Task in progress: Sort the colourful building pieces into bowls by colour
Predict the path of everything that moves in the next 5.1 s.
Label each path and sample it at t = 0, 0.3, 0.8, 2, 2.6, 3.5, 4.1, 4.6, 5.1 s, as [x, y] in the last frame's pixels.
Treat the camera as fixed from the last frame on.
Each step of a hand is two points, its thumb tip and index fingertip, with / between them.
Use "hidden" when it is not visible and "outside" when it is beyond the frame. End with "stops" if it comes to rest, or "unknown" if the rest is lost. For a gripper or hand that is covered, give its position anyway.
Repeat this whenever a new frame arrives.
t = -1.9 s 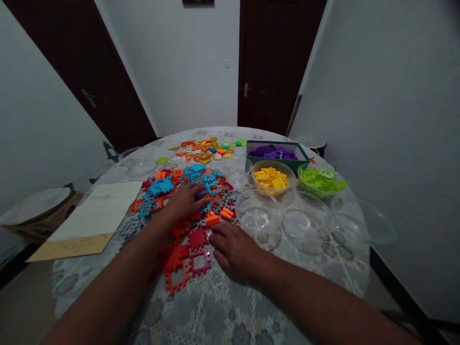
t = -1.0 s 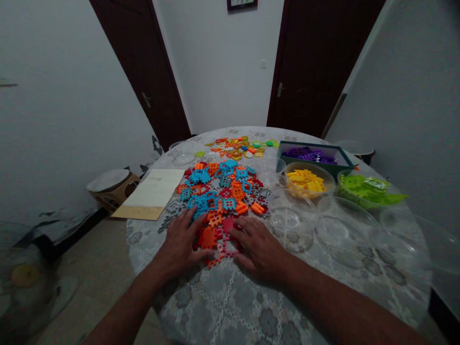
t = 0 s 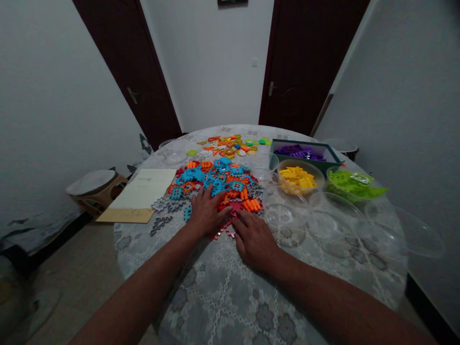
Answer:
clear plastic bowl (for yellow pieces): [299, 180] [299, 180] [299, 180] [298, 177] [298, 177] [241, 177] [224, 177] [215, 175] [206, 167]
bunch of yellow building pieces: [297, 178] [297, 178] [297, 178] [298, 176] [296, 176] [240, 178] [224, 182] [214, 183] [217, 188]
pile of blue, orange, red and grey building pieces: [212, 190] [215, 187] [224, 182] [214, 200] stops
left hand: [230, 208]/[224, 193] [230, 213]/[228, 202] [219, 221]/[227, 204] [278, 180]/[281, 176] [284, 179]/[283, 176] [226, 183]/[222, 185] [209, 191]/[208, 192] [202, 191]/[202, 191] [192, 189]/[194, 187]

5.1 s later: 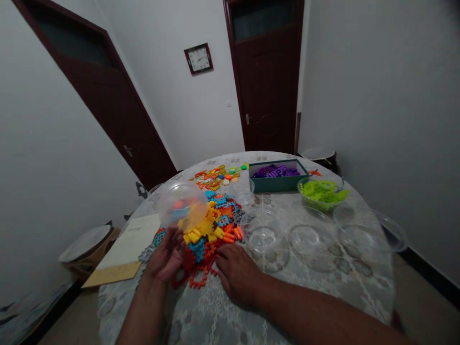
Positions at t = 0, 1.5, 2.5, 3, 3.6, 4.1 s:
clear plastic bowl (for yellow pieces): [184, 208] [274, 196] stops
left hand: [175, 231]/[176, 229] [262, 203]/[263, 198] unknown

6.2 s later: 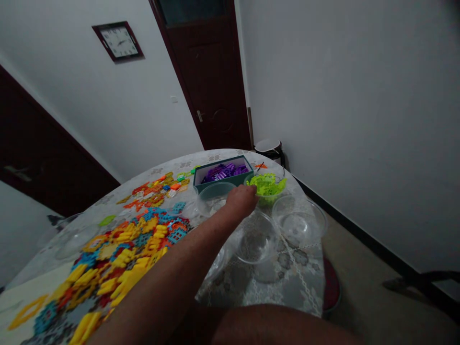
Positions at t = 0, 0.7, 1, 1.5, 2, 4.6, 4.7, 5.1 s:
clear plastic bowl (for green pieces): [265, 189] [257, 173] [187, 214] [121, 261] [86, 259] [260, 194] stops
bunch of lime green building pieces: [267, 185] [249, 172] [150, 227] [76, 291] [48, 302] [98, 268] [104, 268] [99, 254]
left hand: [256, 198]/[254, 195] [243, 189]/[237, 185] [171, 239]/[165, 239] [96, 287]/[99, 296] [61, 299]/[63, 307] [117, 275]/[121, 262] [117, 274]/[115, 260] [149, 248]/[144, 235]

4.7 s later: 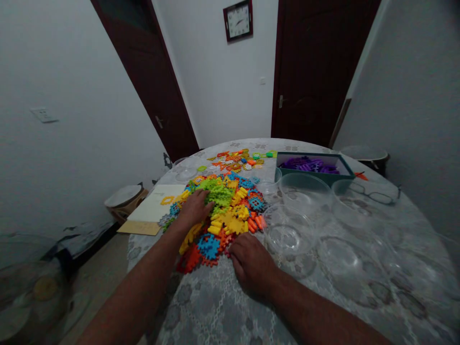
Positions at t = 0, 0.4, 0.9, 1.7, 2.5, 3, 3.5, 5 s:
teal cardboard box: [313, 168] [313, 168] [313, 168] [313, 168] [313, 168] [313, 168] [313, 168] [245, 141]
small clear plastic cup: [270, 179] [270, 179] [270, 179] [268, 176] [253, 160] [259, 170] hidden hidden
bunch of lime green building pieces: [217, 194] [215, 184] [222, 192] [250, 183] stops
bunch of purple building pieces: [310, 165] [310, 165] [310, 165] [310, 165] [310, 165] [310, 165] [310, 165] [247, 145]
left hand: [212, 202]/[211, 193] [231, 197]/[227, 186] [222, 210]/[221, 199] [269, 163]/[265, 158] [246, 158]/[244, 161] [253, 158]/[250, 160] [272, 157]/[266, 165] [206, 168]/[207, 172]
right hand: [234, 259]/[230, 259] [234, 257]/[229, 257] [234, 258]/[228, 257] [228, 258]/[229, 255] [228, 260]/[228, 257] [219, 258]/[227, 255] [219, 259]/[227, 255] [237, 256]/[228, 251]

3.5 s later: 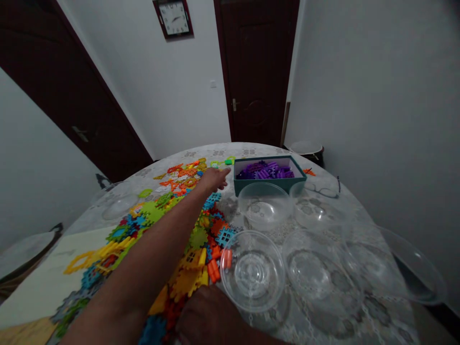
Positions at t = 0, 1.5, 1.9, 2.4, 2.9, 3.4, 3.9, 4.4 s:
teal cardboard box: [268, 173] [182, 165] [104, 253] [109, 248] [125, 223] [86, 241] [22, 242] [50, 194]
bunch of purple building pieces: [266, 171] [192, 165] [143, 229] [154, 219] [168, 216] [164, 253] [160, 254] [160, 254]
left hand: [229, 170]/[224, 181] [133, 209]/[136, 214] [60, 294]/[71, 297] [71, 270]/[84, 258] [104, 260]/[107, 237] [120, 264]/[114, 251] [101, 270]/[100, 261] [100, 275]/[105, 263]
right hand: outside/[184, 331] outside [185, 316]/[183, 267] [201, 214]/[204, 219] [203, 203]/[203, 197] [193, 204]/[194, 184] [190, 199]/[192, 176] [207, 172]/[216, 158]

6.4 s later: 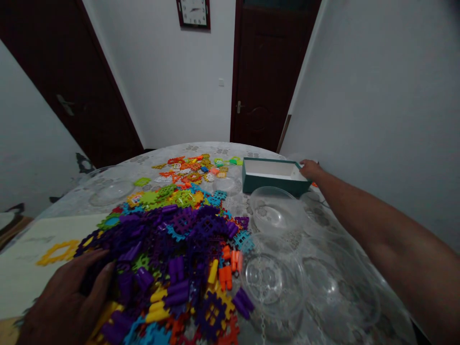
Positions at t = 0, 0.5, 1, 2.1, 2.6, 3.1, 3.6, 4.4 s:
bunch of yellow building pieces: [160, 303] [160, 303] [160, 303] [152, 304] [162, 294] [173, 277] [160, 336] [178, 291]
bunch of purple building pieces: [164, 243] [164, 243] [164, 243] [160, 249] [168, 246] [169, 247] [171, 247] [165, 260]
pile of blue, orange, red and grey building pieces: [169, 292] [169, 292] [169, 292] [171, 290] [172, 274] [171, 268] [170, 283] [165, 295]

